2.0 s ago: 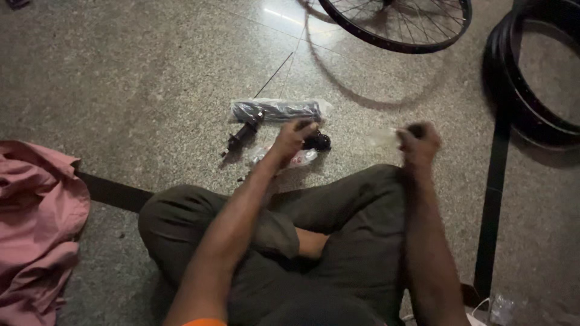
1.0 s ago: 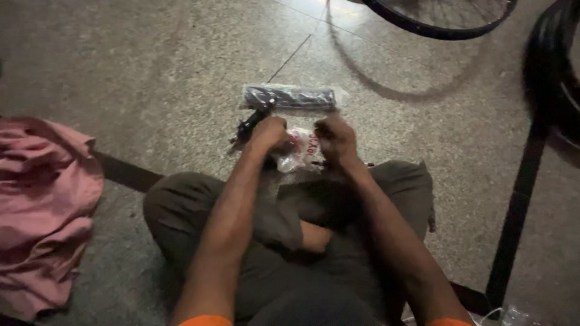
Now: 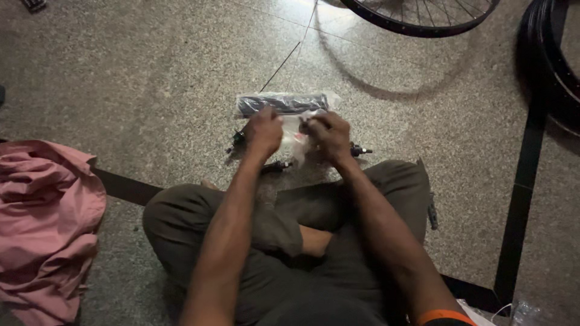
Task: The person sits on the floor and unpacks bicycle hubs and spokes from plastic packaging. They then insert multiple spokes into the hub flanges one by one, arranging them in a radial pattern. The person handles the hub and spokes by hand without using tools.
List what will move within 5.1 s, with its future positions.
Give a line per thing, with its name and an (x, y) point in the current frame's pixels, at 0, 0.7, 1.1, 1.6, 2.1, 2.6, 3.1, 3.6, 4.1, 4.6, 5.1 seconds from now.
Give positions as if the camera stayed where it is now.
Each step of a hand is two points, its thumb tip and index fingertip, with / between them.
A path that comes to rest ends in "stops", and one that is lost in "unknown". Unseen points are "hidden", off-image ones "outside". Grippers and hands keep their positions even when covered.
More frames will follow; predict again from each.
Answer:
black bicycle hub: (353, 150) (353, 150) (353, 150) (353, 150) (353, 150) (353, 150) (353, 150) (353, 150) (339, 119) (319, 161) (313, 120)
black bicycle hub: (308, 127) (294, 123) (301, 118) (309, 116) (294, 124) (356, 100) (334, 106) (317, 112) (303, 116) (300, 105) (317, 118)
plastic bag with red print: (294, 140) (293, 138) (291, 134) (300, 140) (286, 138) (307, 129) (315, 184) stops
small clear plastic hub wrapper: hidden hidden hidden hidden hidden (356, 100) (333, 105) (315, 111) (303, 117) (302, 106) (315, 116)
left hand: (283, 121)/(276, 121) (286, 120)/(283, 122) (274, 111)/(274, 104) (302, 110)/(297, 107) (271, 102)/(269, 110) (281, 115)/(275, 114) (316, 116)/(312, 108) (307, 114)/(306, 114) (294, 100)/(303, 107) (284, 98)/(299, 97) (309, 116)/(311, 113)
right hand: (313, 123)/(314, 120) (296, 127)/(293, 110) (295, 129)/(297, 110) (305, 126)/(307, 104) (282, 130)/(284, 108) (365, 89)/(365, 88) (348, 99)/(340, 82) (324, 113)/(327, 94) (340, 113)/(337, 99) (315, 166)/(309, 156) (320, 120)/(320, 98)

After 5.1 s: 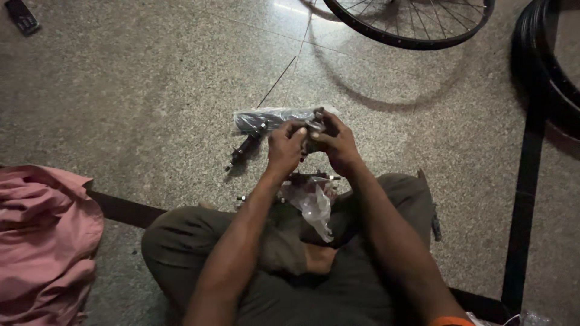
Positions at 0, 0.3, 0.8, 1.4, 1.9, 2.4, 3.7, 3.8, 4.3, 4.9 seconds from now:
black bicycle hub: (247, 147) (247, 147) (247, 147) (247, 147) (247, 147) (247, 147) (247, 147) (247, 147) (246, 149) (272, 157)
black bicycle hub: (314, 178) (314, 178) (314, 178) (314, 178) (314, 178) (314, 178) (314, 178) (314, 178) (305, 136) (291, 168)
black bicycle hub: (313, 132) (312, 131) (312, 132) (309, 132) (302, 144) (294, 176) (299, 190) stops
plastic bag with red print: (312, 201) (312, 201) (312, 201) (312, 201) (312, 201) (312, 201) (567, 319) hidden hidden hidden
small clear plastic hub wrapper: (310, 130) (309, 129) (308, 132) (301, 132) (246, 110) (250, 120) hidden hidden hidden hidden
left hand: (304, 131)/(307, 128) (297, 126)/(295, 122) (304, 128)/(302, 125) (289, 116)/(291, 116) (225, 102)/(228, 95) (232, 94)/(230, 87) (325, 174)/(328, 163) (321, 177)/(320, 169) (270, 144)/(271, 135) (285, 150)/(284, 147)
right hand: (315, 135)/(315, 113) (312, 135)/(314, 118) (308, 134)/(317, 118) (321, 128)/(309, 115) (299, 151)/(296, 123) (302, 167)/(299, 146) (529, 288)/(537, 288) (538, 289)/(547, 289) (327, 136)/(328, 121) (301, 181)/(293, 168)

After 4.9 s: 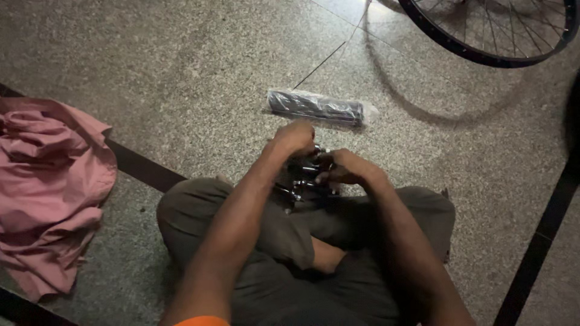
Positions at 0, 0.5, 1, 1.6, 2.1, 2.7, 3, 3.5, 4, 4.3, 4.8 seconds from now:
black bicycle hub: (302, 154) (313, 158) (317, 152) (311, 152) stops
bundle of black spokes: (316, 108) (316, 108) (316, 108) (316, 108) (310, 111) (325, 95) (323, 155) (400, 241) (403, 284) (392, 289) (368, 255)
long clear plastic spoke sleeve: (320, 108) (320, 108) (320, 108) (320, 108) (312, 111) (323, 93) (323, 155) (400, 242) (404, 283) (393, 287) (368, 258)
knife with dark handle: (449, 204) (449, 204) (449, 204) (401, 157) (313, 141) stops
left hand: (308, 146)/(307, 142) (304, 148)/(306, 139) (306, 149)/(302, 144) (298, 150)/(299, 146) (298, 133)/(299, 128) (307, 92)/(305, 102) (325, 111)/(323, 106) (382, 198)/(378, 183) (388, 199)/(378, 191) (386, 204)/(374, 193) (364, 170)/(353, 165)
right hand: (319, 181)/(312, 165) (346, 125)/(354, 103) (469, 188)/(487, 178) (420, 158)/(421, 156) (351, 129)/(352, 121) (342, 122)/(356, 125) (343, 155)/(336, 161) (384, 202)/(390, 160) (394, 199)/(398, 193) (380, 191)/(390, 201) (362, 210)/(369, 206)

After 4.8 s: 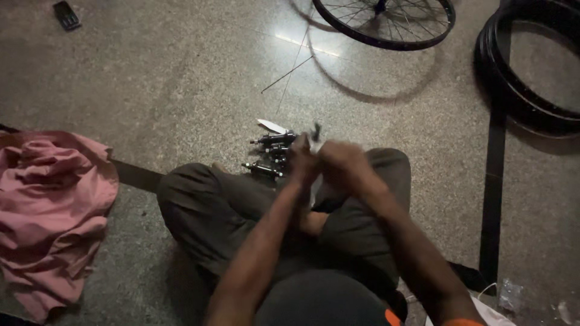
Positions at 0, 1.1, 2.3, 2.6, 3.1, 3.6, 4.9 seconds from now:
bundle of black spokes: (314, 163) (322, 175) (332, 144) (308, 121) (300, 86) (290, 88) (349, 67)
long clear plastic spoke sleeve: (314, 165) (317, 179) (316, 156) (303, 132) (299, 100) (257, 86) (327, 49)
left hand: (321, 145)/(312, 143) (343, 178)/(341, 169) (309, 181)/(307, 172) (300, 149)/(296, 131) (281, 82)/(284, 80) (215, 65)/(220, 63) (315, 4)/outside
right hand: (317, 159)/(321, 155) (317, 163)/(314, 155) (356, 158)/(362, 143) (318, 131)/(311, 117) (308, 125)/(314, 108) (312, 126)/(310, 121) (328, 112)/(331, 104)

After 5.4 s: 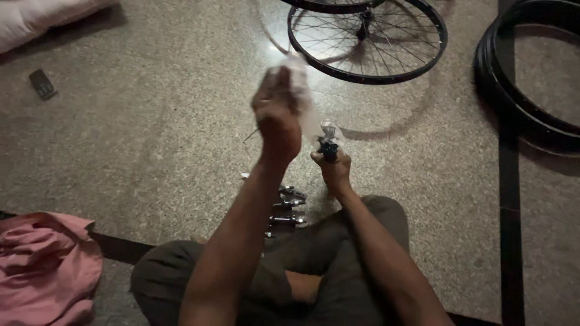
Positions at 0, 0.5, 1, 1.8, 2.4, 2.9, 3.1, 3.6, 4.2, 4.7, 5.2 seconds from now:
bundle of black spokes: (329, 148) (313, 158) (296, 149) (286, 152) (279, 155) stops
long clear plastic spoke sleeve: (299, 92) (181, 156) (202, 164) (207, 164) (175, 155) (177, 149) (182, 153) (206, 154) (246, 156) (202, 154) (232, 150)
single black spoke: (250, 136) (250, 136) (250, 136) (250, 136) (239, 128) hidden hidden hidden hidden hidden hidden
single black spoke: hidden hidden hidden hidden (192, 157) (199, 152) (213, 155) (228, 162) (244, 148) (215, 156) (219, 149)
left hand: (274, 76)/(294, 83) (117, 129)/(150, 128) (163, 127)/(174, 129) (180, 130)/(190, 137) (102, 152)/(107, 144) (107, 145)/(118, 147) (124, 146)/(134, 145) (159, 137)/(165, 131) (229, 136)/(236, 134) (154, 134)/(160, 130) (204, 131)/(209, 130)
right hand: (312, 154)/(317, 152) (306, 161)/(314, 150) (295, 158)/(305, 135) (291, 160)/(296, 138) (263, 130)/(262, 124) (271, 139)/(267, 133) (240, 161)/(236, 153) (250, 171)/(247, 164) (257, 161)/(254, 163) (253, 166)/(252, 165) (260, 158)/(260, 162)

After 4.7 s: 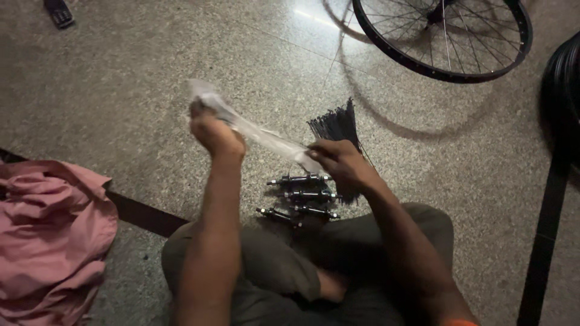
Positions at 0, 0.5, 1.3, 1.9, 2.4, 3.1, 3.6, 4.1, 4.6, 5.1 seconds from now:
long clear plastic spoke sleeve: (256, 129) (288, 130) (273, 118) (316, 134) (297, 122) (210, 130) (247, 130) (146, 137) (456, 121) outside
single black spoke: (270, 135) (276, 128) (286, 117) (317, 153) (300, 156) (275, 160) (308, 173) (352, 177) (405, 183) (470, 190)
left hand: (205, 98)/(212, 93) (259, 103)/(262, 102) (217, 102)/(222, 97) (309, 120)/(313, 118) (280, 106)/(289, 107) (149, 109)/(160, 103) (214, 109)/(220, 104) (72, 137)/(81, 127) (482, 198)/(486, 159) (299, 200)/(296, 196)
right hand: (311, 154)/(307, 152) (318, 146)/(315, 149) (344, 128)/(350, 109) (325, 138)/(328, 135) (340, 134)/(337, 140) (305, 179)/(299, 172) (311, 183)/(314, 184) (336, 155)/(333, 151) (307, 175)/(314, 159) (453, 198)/(444, 191)

